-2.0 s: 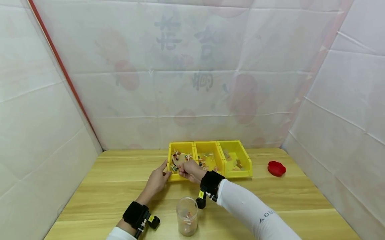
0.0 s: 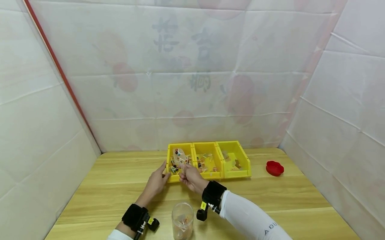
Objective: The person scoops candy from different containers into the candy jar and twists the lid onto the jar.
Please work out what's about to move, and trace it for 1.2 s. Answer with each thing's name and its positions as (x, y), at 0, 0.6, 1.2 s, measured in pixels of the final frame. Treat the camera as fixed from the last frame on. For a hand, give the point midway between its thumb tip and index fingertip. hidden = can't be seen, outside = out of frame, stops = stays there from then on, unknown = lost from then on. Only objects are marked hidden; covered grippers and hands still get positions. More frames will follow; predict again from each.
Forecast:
right hand: (183, 167) (186, 171) (195, 169)

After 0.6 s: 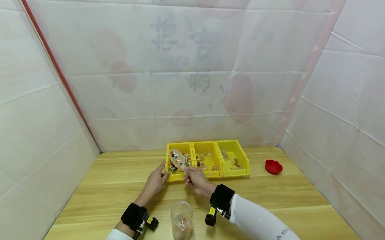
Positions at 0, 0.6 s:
right hand: (186, 170) (194, 168)

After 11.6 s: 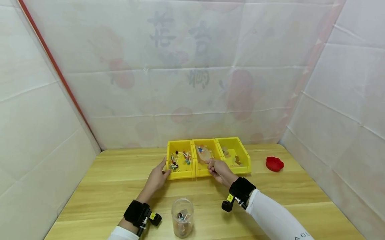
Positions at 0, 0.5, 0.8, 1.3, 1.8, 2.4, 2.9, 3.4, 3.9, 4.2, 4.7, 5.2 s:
translucent plastic scoop: hidden (203, 155) (205, 154) (210, 151) (209, 152) (210, 158) (210, 161) (207, 172) (205, 185) (204, 192) (204, 195) (205, 197)

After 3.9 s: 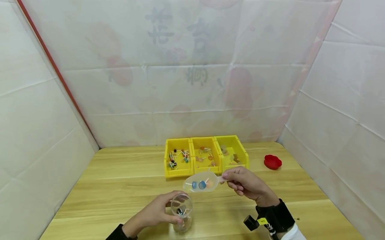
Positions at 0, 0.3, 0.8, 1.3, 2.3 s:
translucent plastic scoop: (202, 182) (202, 189) (202, 192) (202, 193) (230, 164)
left hand: (188, 209) (187, 208) (188, 211) (188, 210) (179, 188)
right hand: (227, 181) (225, 184) (224, 188) (224, 187) (251, 169)

